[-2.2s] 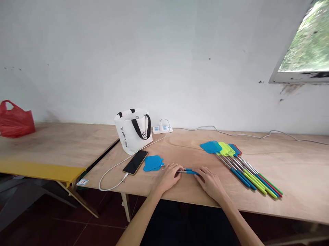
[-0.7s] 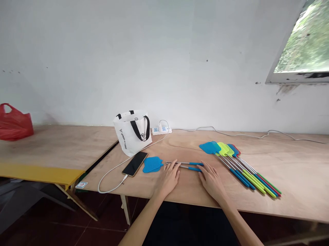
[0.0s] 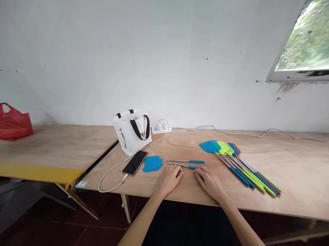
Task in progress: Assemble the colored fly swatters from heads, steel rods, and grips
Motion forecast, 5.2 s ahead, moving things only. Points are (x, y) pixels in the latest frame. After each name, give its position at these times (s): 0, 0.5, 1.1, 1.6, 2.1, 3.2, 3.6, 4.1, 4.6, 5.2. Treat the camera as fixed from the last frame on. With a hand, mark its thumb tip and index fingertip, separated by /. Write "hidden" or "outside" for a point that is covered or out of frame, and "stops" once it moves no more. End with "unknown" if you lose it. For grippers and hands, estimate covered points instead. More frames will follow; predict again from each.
blue fly swatter head: (153, 162) (153, 162) (153, 162) (153, 162) (153, 162) (154, 162) (157, 165) (156, 150) (163, 156) (162, 158)
steel rod with blue grip: (184, 166) (184, 166) (184, 166) (185, 165) (185, 164) (183, 172) (183, 178) (195, 163) (191, 165) (193, 168)
left hand: (182, 173)/(181, 176) (182, 173)/(181, 176) (182, 173)/(181, 176) (182, 173)/(181, 176) (182, 173)/(181, 176) (156, 167)/(152, 162) (159, 172)/(154, 160) (156, 149)/(155, 148) (162, 151)/(161, 156) (161, 152)/(160, 156)
right hand: (197, 173)/(194, 174) (197, 174)/(194, 175) (197, 173)/(194, 174) (199, 172)/(196, 172) (198, 172)/(196, 172) (193, 176)/(189, 168) (187, 179)/(186, 179) (200, 169)/(194, 163) (198, 171)/(191, 165) (200, 174)/(189, 166)

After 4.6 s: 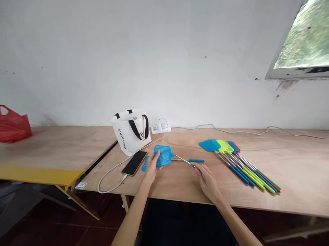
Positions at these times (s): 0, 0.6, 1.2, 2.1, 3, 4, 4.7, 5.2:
blue fly swatter head: (163, 156) (162, 157) (170, 162) (170, 167) (161, 172) (184, 159) (168, 165) (168, 165)
blue fly swatter head: (147, 165) (147, 165) (147, 165) (147, 165) (154, 161) (159, 163) (156, 155) (160, 157)
steel rod with blue grip: (191, 164) (193, 167) (201, 175) (202, 177) (190, 174) (213, 170) (195, 171) (195, 171)
steel rod with blue grip: (187, 161) (187, 161) (187, 161) (187, 161) (185, 162) (215, 170) (200, 172) (199, 170)
left hand: (161, 151)/(160, 155) (161, 151)/(160, 156) (170, 157)/(166, 163) (172, 160)/(166, 165) (154, 163)/(156, 161) (160, 166)/(155, 163) (158, 152)/(157, 153) (165, 152)/(164, 153)
right hand: (197, 171)/(190, 164) (200, 173)/(189, 165) (193, 173)/(190, 169) (190, 175)/(186, 169) (187, 160)/(185, 160) (208, 169)/(206, 171) (200, 170)/(193, 166) (196, 172)/(196, 177)

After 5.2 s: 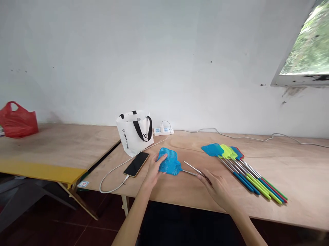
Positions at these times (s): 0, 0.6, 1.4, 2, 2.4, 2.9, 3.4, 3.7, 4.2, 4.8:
blue fly swatter head: (173, 170) (173, 170) (173, 170) (173, 170) (173, 170) (173, 170) (173, 170) (173, 170) (173, 170) (167, 159)
blue fly swatter head: (168, 159) (169, 160) (173, 163) (176, 167) (173, 172) (172, 171) (167, 167) (168, 170) (167, 172) (166, 169)
steel rod with blue grip: (198, 176) (198, 176) (198, 176) (198, 176) (198, 176) (199, 168) (196, 166) (197, 166) (195, 165) (193, 164)
steel rod with blue grip: (203, 174) (205, 176) (212, 180) (214, 183) (206, 183) (205, 179) (197, 172) stops
left hand: (168, 154)/(167, 155) (170, 155)/(169, 155) (174, 158)/(171, 161) (178, 165)/(173, 168) (174, 168)/(170, 160) (171, 167)/(168, 158) (163, 164)/(163, 158) (165, 165)/(165, 162) (166, 166)/(165, 160) (164, 165)/(164, 159)
right hand: (199, 176)/(199, 181) (201, 177)/(197, 177) (200, 177)/(197, 174) (198, 177)/(195, 180) (199, 181)/(195, 179) (206, 180)/(205, 173) (206, 175)/(203, 169) (210, 176)/(203, 168) stops

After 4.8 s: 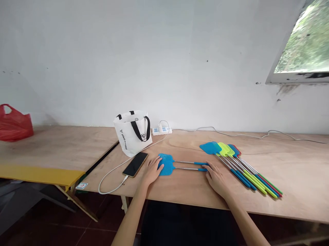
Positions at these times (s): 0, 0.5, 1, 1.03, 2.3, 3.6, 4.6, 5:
right hand: (208, 173)/(202, 166) (208, 173)/(202, 166) (208, 172)/(208, 162) (207, 172)/(208, 162) (204, 173)/(205, 162) (204, 173)/(205, 163) (205, 172)/(206, 167) (206, 171)/(206, 171)

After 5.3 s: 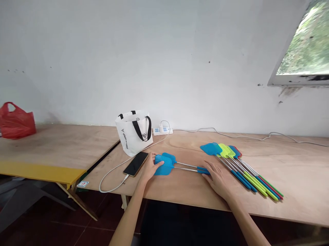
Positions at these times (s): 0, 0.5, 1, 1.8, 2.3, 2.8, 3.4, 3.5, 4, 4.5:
blue fly swatter head: (163, 165) (162, 151) (125, 146) (143, 150) (138, 149) (144, 151) (166, 160) (166, 157) (161, 167) (164, 169)
steel rod with blue grip: (194, 171) (196, 167) (187, 159) (190, 164) (189, 163) (194, 165) (193, 172) (192, 173) (187, 172) (195, 173)
left hand: (164, 162)/(159, 156) (172, 160)/(175, 158) (146, 147)/(149, 150) (161, 153)/(165, 159) (161, 153)/(167, 158) (161, 152)/(169, 159) (183, 163)/(191, 167) (188, 167)/(195, 172) (187, 172)/(183, 186) (187, 173)/(183, 186)
right hand: (204, 174)/(200, 166) (199, 172)/(194, 166) (217, 166)/(214, 167) (205, 170)/(204, 172) (210, 172)/(207, 172) (207, 170)/(206, 172) (199, 175)/(195, 175) (193, 176)/(189, 174) (196, 172)/(194, 170) (207, 166)/(206, 170)

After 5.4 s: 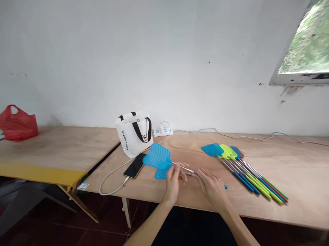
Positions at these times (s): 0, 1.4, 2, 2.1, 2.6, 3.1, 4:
blue fly swatter head: (157, 156) (163, 158) (111, 152) (113, 153) (109, 153) (123, 155) (166, 160)
steel rod with blue grip: (194, 172) (193, 176) (186, 163) (187, 165) (186, 167) (192, 166) (196, 177)
left hand: (177, 161)/(182, 166) (180, 163)/(187, 172) (130, 148)/(136, 156) (131, 149)/(137, 157) (127, 149)/(134, 159) (146, 152)/(153, 160) (188, 167)/(196, 172)
right hand: (196, 174)/(196, 178) (193, 177)/(193, 179) (228, 171)/(225, 173) (226, 171)/(226, 173) (223, 174)/(228, 181) (220, 172)/(229, 178) (196, 177)/(192, 176)

